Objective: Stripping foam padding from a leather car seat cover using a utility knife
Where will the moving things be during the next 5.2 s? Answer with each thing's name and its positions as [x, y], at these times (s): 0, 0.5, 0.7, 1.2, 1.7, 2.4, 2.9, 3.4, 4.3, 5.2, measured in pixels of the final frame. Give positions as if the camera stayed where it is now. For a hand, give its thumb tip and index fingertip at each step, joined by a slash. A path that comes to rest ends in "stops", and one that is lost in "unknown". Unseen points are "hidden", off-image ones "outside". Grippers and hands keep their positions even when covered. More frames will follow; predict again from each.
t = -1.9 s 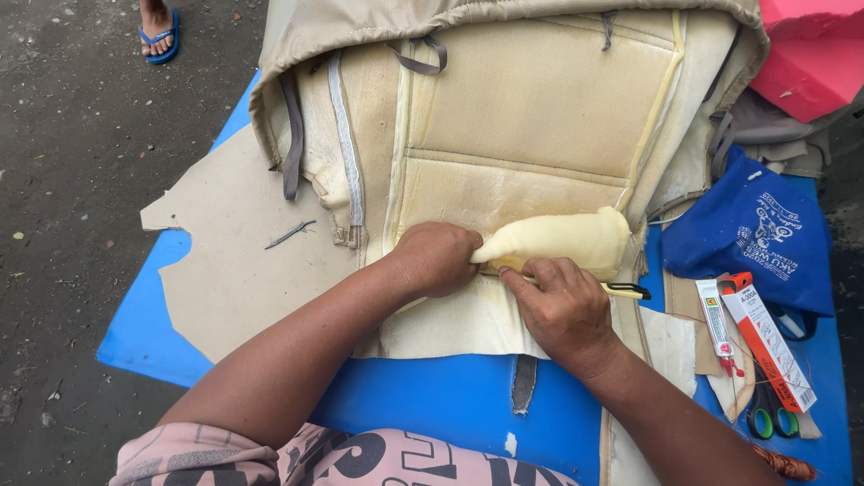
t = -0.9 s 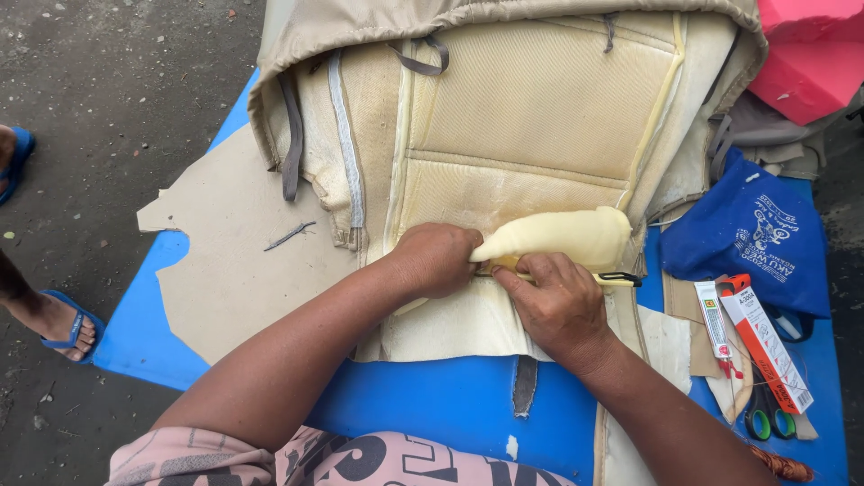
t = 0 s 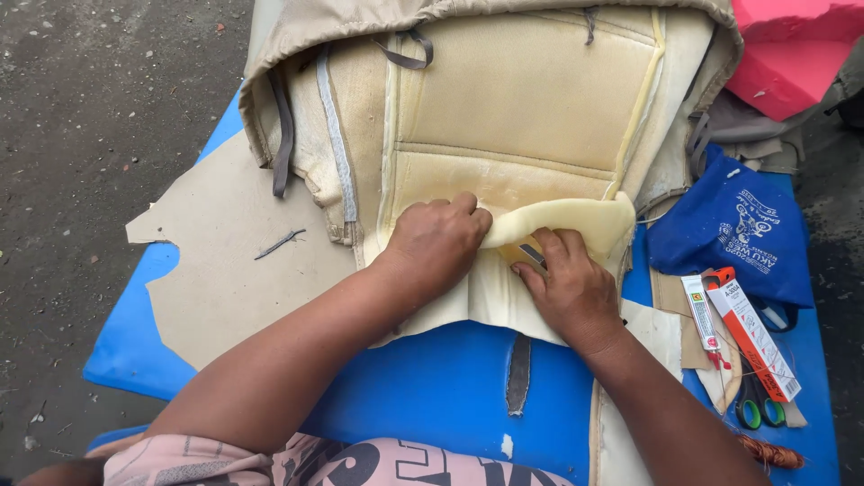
yellow and black utility knife: [535, 255] [554, 311] [554, 309] [589, 294] [584, 272] [577, 268] [585, 269] [585, 278] [574, 289] [593, 309]
pale yellow foam padding: [563, 223] [544, 234] [540, 236] [539, 232] [538, 227] [537, 227] [537, 224] [534, 230] [530, 235] [521, 232]
left hand: [463, 233]/[467, 232] [476, 242]/[466, 241] [456, 264]/[454, 255] [451, 255]/[454, 254] [453, 253]/[454, 253] [454, 249]/[461, 249] [460, 242]/[468, 236] [440, 260]/[436, 254] [451, 257]/[452, 249] [421, 266]/[418, 251]
right hand: [518, 267]/[535, 232] [506, 310]/[481, 295] [507, 307]/[482, 292] [494, 275]/[480, 269] [491, 268]/[476, 266] [490, 264]/[473, 261] [496, 262]/[480, 261] [495, 267]/[479, 265] [476, 273]/[461, 270] [502, 277]/[487, 270]

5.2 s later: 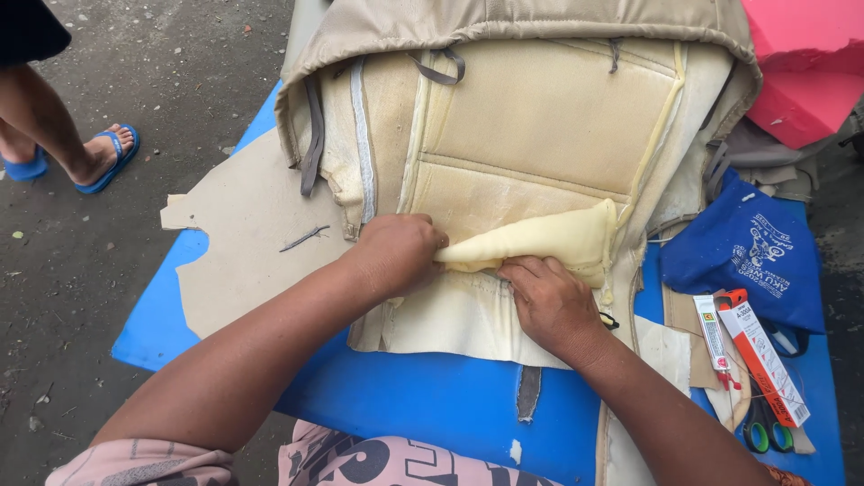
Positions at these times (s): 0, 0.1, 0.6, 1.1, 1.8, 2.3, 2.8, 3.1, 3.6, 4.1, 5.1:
yellow and black utility knife: [606, 320] [606, 316] [611, 309] [570, 305] [573, 300] [594, 291] [600, 295] [567, 287] [570, 290] [608, 301] [776, 208]
pale yellow foam padding: [539, 240] [538, 241] [535, 245] [541, 248] [540, 246] [537, 232] [535, 236] [535, 244] [538, 244] [536, 238] [601, 275]
beige leather car seat cover: [520, 151] [520, 151] [520, 151] [520, 151] [520, 151] [520, 151] [520, 151] [520, 151] [520, 151] [520, 151] [605, 166]
left hand: [440, 268]/[437, 254] [440, 265]/[435, 254] [446, 266]/[447, 262] [459, 263]/[450, 260] [459, 255]/[458, 254] [424, 264]/[418, 257] [436, 261]/[437, 255] [443, 259]/[444, 258] [446, 257]/[448, 252] [444, 248]/[445, 240] [504, 267]/[498, 258]
right hand: [517, 284]/[503, 276] [515, 285]/[501, 275] [515, 293]/[501, 290] [468, 276]/[459, 277] [469, 273]/[464, 271] [502, 270]/[487, 265] [505, 277]/[488, 275] [468, 266]/[453, 268] [467, 267]/[459, 268] [501, 274]/[497, 273] [721, 199]/[791, 198]

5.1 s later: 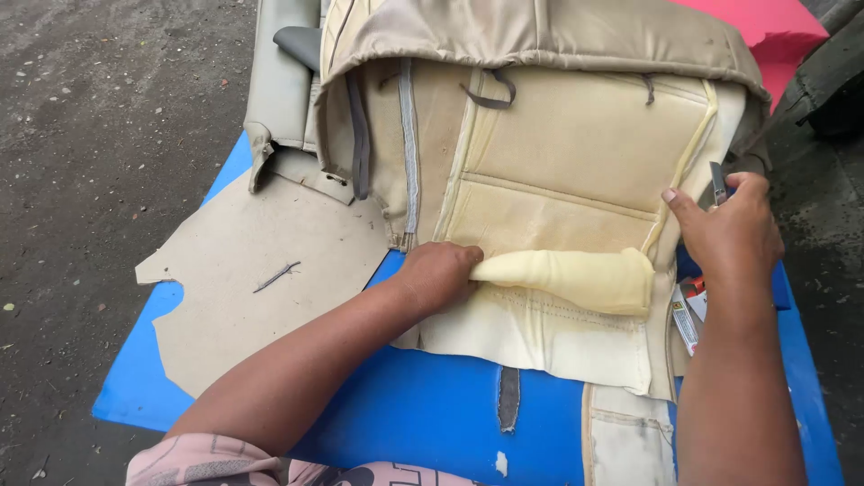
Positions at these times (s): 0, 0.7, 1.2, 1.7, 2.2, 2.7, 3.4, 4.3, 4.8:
yellow and black utility knife: [721, 193] [476, 300] [564, 324] [558, 312] [560, 308] [556, 305] [562, 300] [574, 298] [567, 304]
pale yellow foam padding: [567, 277] [552, 268] [550, 267] [547, 266] stops
beige leather car seat cover: [553, 173] [540, 177] [532, 178] [523, 176] stops
left hand: [474, 280]/[468, 272] [446, 262]/[452, 255] [450, 260]/[458, 252] [451, 257]/[457, 250] [451, 256]/[460, 248] [453, 255]/[459, 248] [451, 251]/[461, 240] [436, 264]/[443, 252] [437, 259]/[442, 252]
right hand: [668, 191]/[733, 182] [484, 299]/[472, 293] [470, 294]/[461, 286] [463, 286]/[453, 281] [468, 281]/[456, 277] [459, 281]/[453, 281] [463, 276]/[458, 275] [479, 279]/[468, 278] [470, 280]/[465, 280]

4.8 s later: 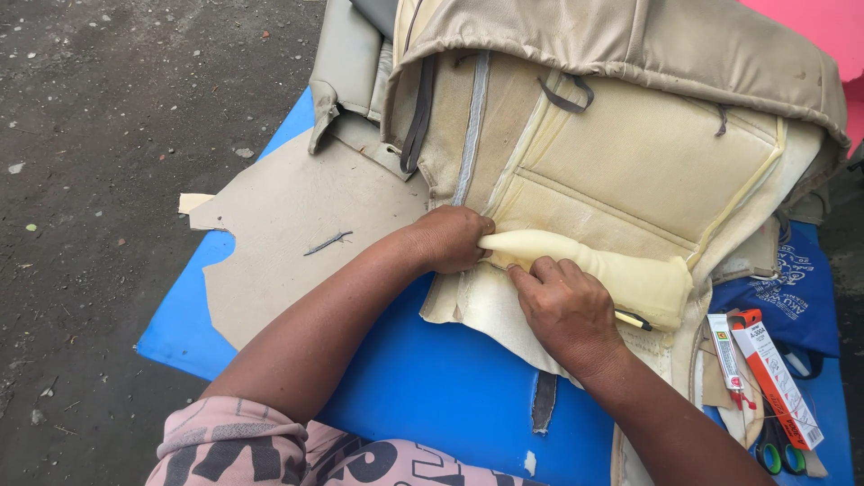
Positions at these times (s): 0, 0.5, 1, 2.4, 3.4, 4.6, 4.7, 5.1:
yellow and black utility knife: [625, 317] [625, 320] [608, 304] [599, 310] [597, 307] [603, 304] [598, 300] [596, 300]
left hand: [487, 250]/[491, 243] [487, 241]/[490, 235] [493, 239]/[494, 231] [479, 241]/[489, 232] [475, 238]/[487, 226] [484, 242]/[479, 243] [485, 241]/[479, 244] [479, 233]/[477, 239]
right hand: [525, 277]/[519, 276] [531, 276]/[523, 272] [507, 268]/[499, 267] [503, 268]/[496, 269] [507, 265]/[498, 263] [522, 271]/[504, 264] [519, 268]/[502, 264] [511, 268]/[497, 266]

